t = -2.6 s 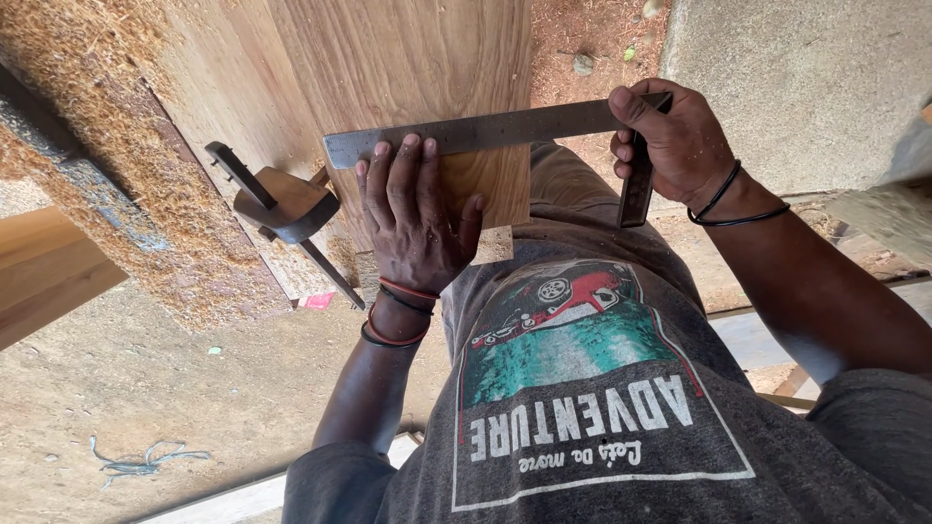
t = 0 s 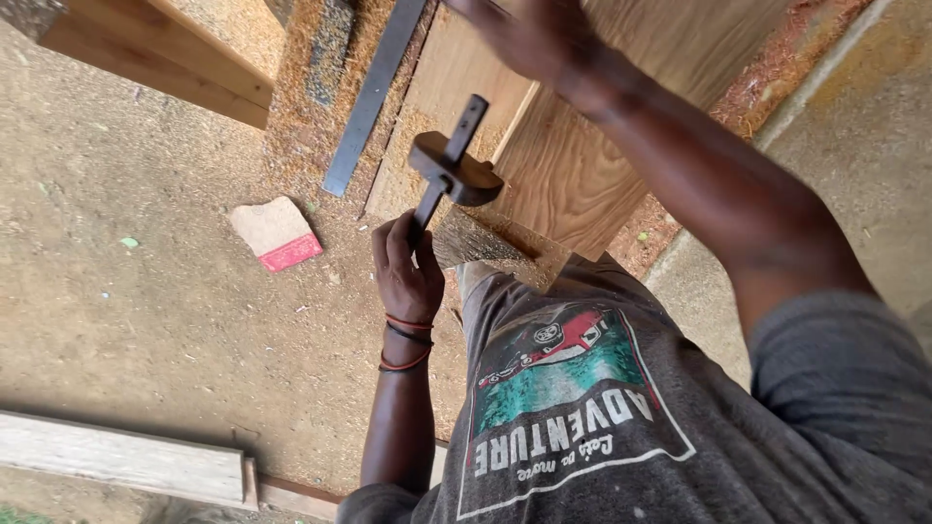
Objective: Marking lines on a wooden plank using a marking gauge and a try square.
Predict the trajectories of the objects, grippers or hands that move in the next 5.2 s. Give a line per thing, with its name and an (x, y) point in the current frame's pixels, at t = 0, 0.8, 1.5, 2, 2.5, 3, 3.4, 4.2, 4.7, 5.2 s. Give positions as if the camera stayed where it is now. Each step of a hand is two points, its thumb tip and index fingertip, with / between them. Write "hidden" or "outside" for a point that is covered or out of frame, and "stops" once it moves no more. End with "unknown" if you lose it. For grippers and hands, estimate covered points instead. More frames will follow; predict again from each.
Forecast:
dark wooden marking gauge: (437, 189) (557, 275) (517, 297) (537, 290) (459, 263) (604, 216) (602, 192) (592, 209) (616, 171) (590, 208)
left hand: (425, 232)/(411, 212) (581, 277)/(569, 274) (566, 290)/(528, 312) (560, 306)/(530, 306) (455, 310)/(459, 273) (356, 219)/(337, 173) (511, 218)/(495, 141) (523, 213)/(501, 134) stops

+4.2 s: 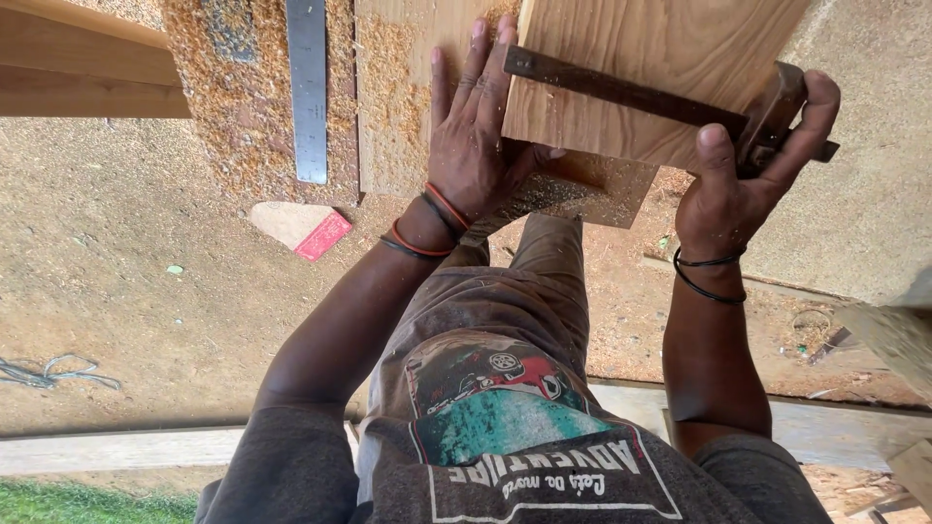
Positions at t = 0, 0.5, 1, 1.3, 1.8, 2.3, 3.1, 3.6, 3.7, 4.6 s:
steel try square with dark handle: (306, 51) (306, 51) (306, 51) (306, 51) (306, 51) (306, 51) (306, 51) (306, 51) (306, 51) outside
dark wooden marking gauge: (673, 106) (706, 30) (671, 107) (677, 86) outside outside (722, 2) (695, 63) (727, 1) (570, 183)
left hand: (565, 146)/(502, 32) (559, 147)/(501, 34) (561, 152)/(504, 35) (561, 151)/(501, 33) (560, 146)/(503, 34) (561, 148)/(505, 32) (559, 153)/(502, 34) (554, 155)/(503, 37) (550, 153)/(504, 38) (340, 41)/(282, 24)
right hand: (710, 137)/(812, 85) (739, 81)/(868, 17) (705, 129)/(811, 75) (719, 108)/(833, 57) (770, 58)/outside (777, 43)/outside (752, 52)/outside (722, 95)/(845, 39) (749, 48)/outside (592, 178)/(632, 63)

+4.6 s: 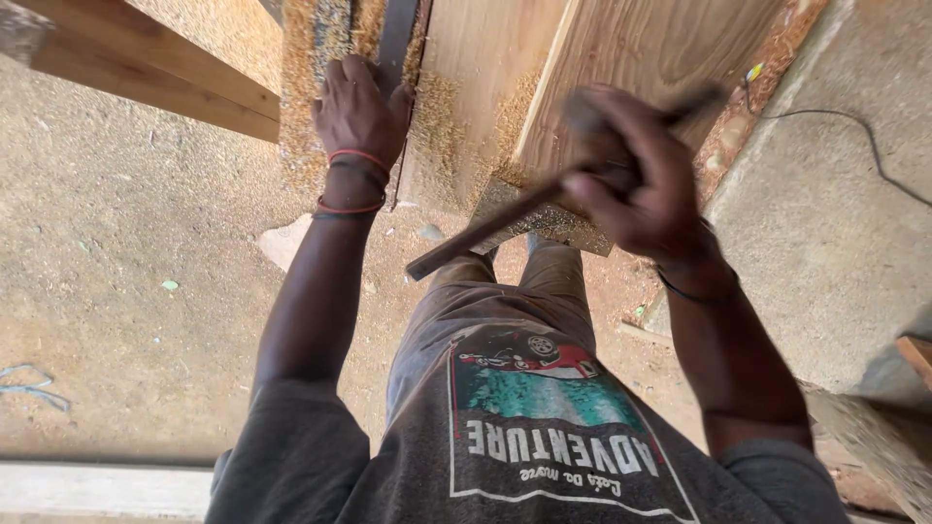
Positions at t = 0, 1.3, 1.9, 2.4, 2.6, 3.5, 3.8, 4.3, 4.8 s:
steel try square with dark handle: (396, 32) (527, 306) (691, 125) (658, 113) (654, 111) (650, 109) (651, 110) (684, 99) (731, 101)
dark wooden marking gauge: (565, 182) (469, 126) stops
left hand: (404, 88)/(367, 69) (490, 232)/(502, 208) (657, 210)/(656, 120) (649, 198)/(634, 113) (647, 198)/(633, 114) (647, 199)/(633, 114) (645, 199)/(633, 114) (647, 200)/(634, 114) (639, 203)/(634, 112)
right hand: (580, 181)/(608, 106) (591, 281)/(602, 191) (714, 189)/(730, 157) (696, 175)/(713, 147) (694, 175)/(712, 147) (694, 170)/(713, 136) (695, 169)/(714, 136) (701, 168)/(719, 134) (698, 176)/(717, 136)

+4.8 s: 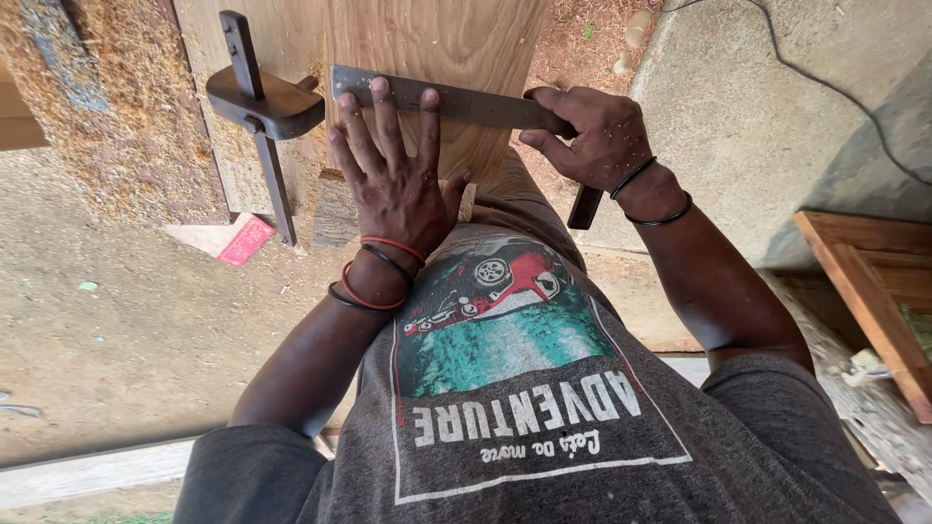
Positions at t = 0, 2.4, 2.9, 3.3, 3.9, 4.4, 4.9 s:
steel try square with dark handle: (466, 106) (51, 354) (64, 326) outside outside outside outside
dark wooden marking gauge: (261, 131) hidden outside (264, 85) (495, 162) (502, 176) (491, 176)
left hand: (471, 175)/(429, 87) (190, 322)/(187, 313) (206, 302)/(198, 292) (147, 217)/(109, 201) (27, 15)/outside outside outside

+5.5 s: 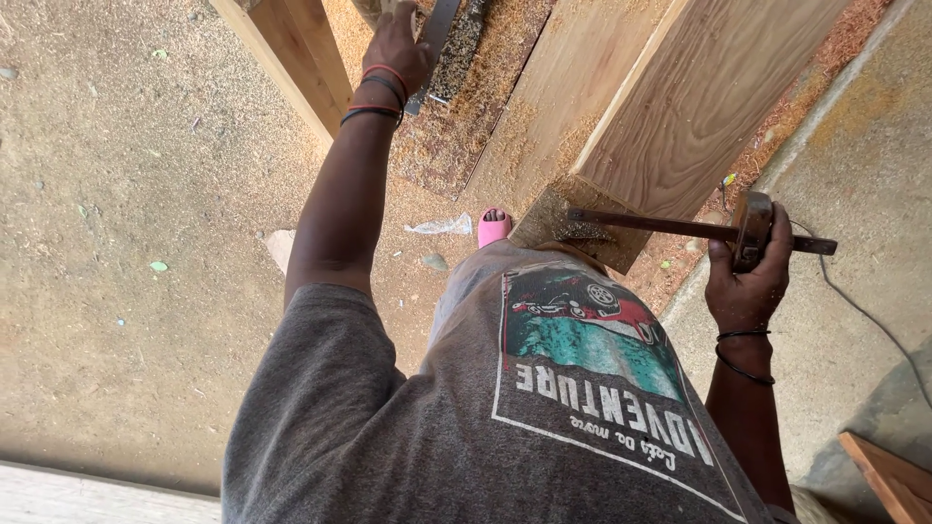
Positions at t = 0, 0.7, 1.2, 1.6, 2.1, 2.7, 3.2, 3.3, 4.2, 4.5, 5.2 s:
steel try square with dark handle: (440, 23) (415, 4) stops
dark wooden marking gauge: (702, 230) (662, 200) (665, 209) (653, 219) (671, 197) (648, 224) (666, 194) (655, 219) (690, 165) (791, 110) (715, 126)
left hand: (426, 48)/(415, 16) (573, 194)/(587, 102) (580, 200)/(606, 94) (577, 201)/(595, 99) (565, 204)/(588, 111) (563, 206)/(591, 110) (572, 207)/(594, 110) (571, 207)/(595, 108) (596, 201)/(608, 89) (599, 200)/(610, 90) (630, 158)/(630, 68)
right hand: (712, 241)/(776, 209) (684, 215)/(723, 204) (684, 225)/(729, 209) (669, 230)/(713, 220) (685, 215)/(733, 205) (666, 235)/(711, 228) (686, 211)/(735, 203) (674, 229)/(721, 220) (710, 172)/(761, 164) (756, 110)/(815, 103) (732, 131)/(782, 128)

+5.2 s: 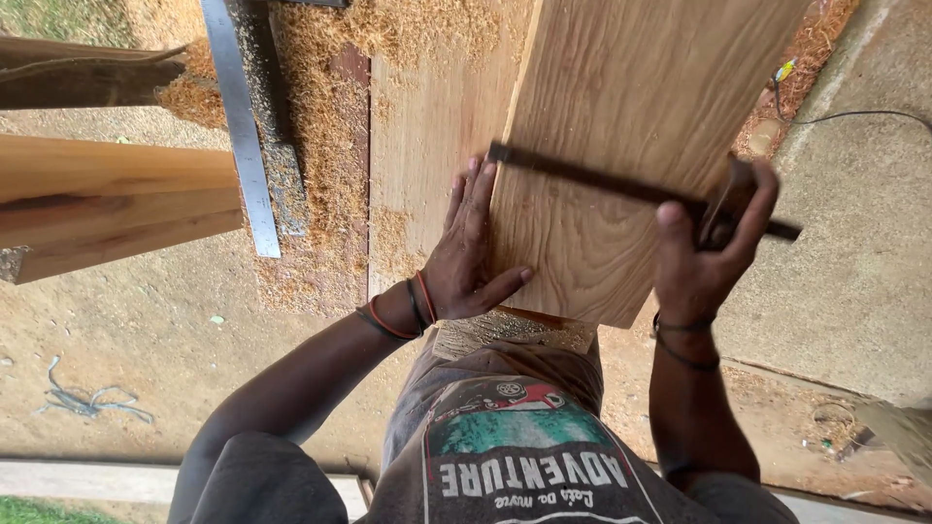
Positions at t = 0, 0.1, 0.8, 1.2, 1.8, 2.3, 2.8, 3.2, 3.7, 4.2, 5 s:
dark wooden marking gauge: (644, 191) (672, 132) (641, 201) outside (646, 199) (638, 153) (637, 128) (685, 132) outside (721, 26) outside
left hand: (527, 272)/(483, 170) (526, 271)/(484, 168) (529, 272)/(487, 174) (529, 271)/(487, 169) (632, 286)/(636, 183) (637, 243)/(634, 114) (507, 188)/(466, 109) (559, 209)/(511, 128) (585, 218)/(514, 125) (650, 82)/outside (652, 96)/outside
right hand: (663, 209)/(754, 169) (690, 156)/(807, 109) (661, 215)/(742, 171) (754, 32)/outside (666, 212)/(754, 171) (660, 172)/(752, 131) (668, 147)/(761, 95) (718, 146)/(810, 96) (774, 13)/outside (761, 27)/outside outside

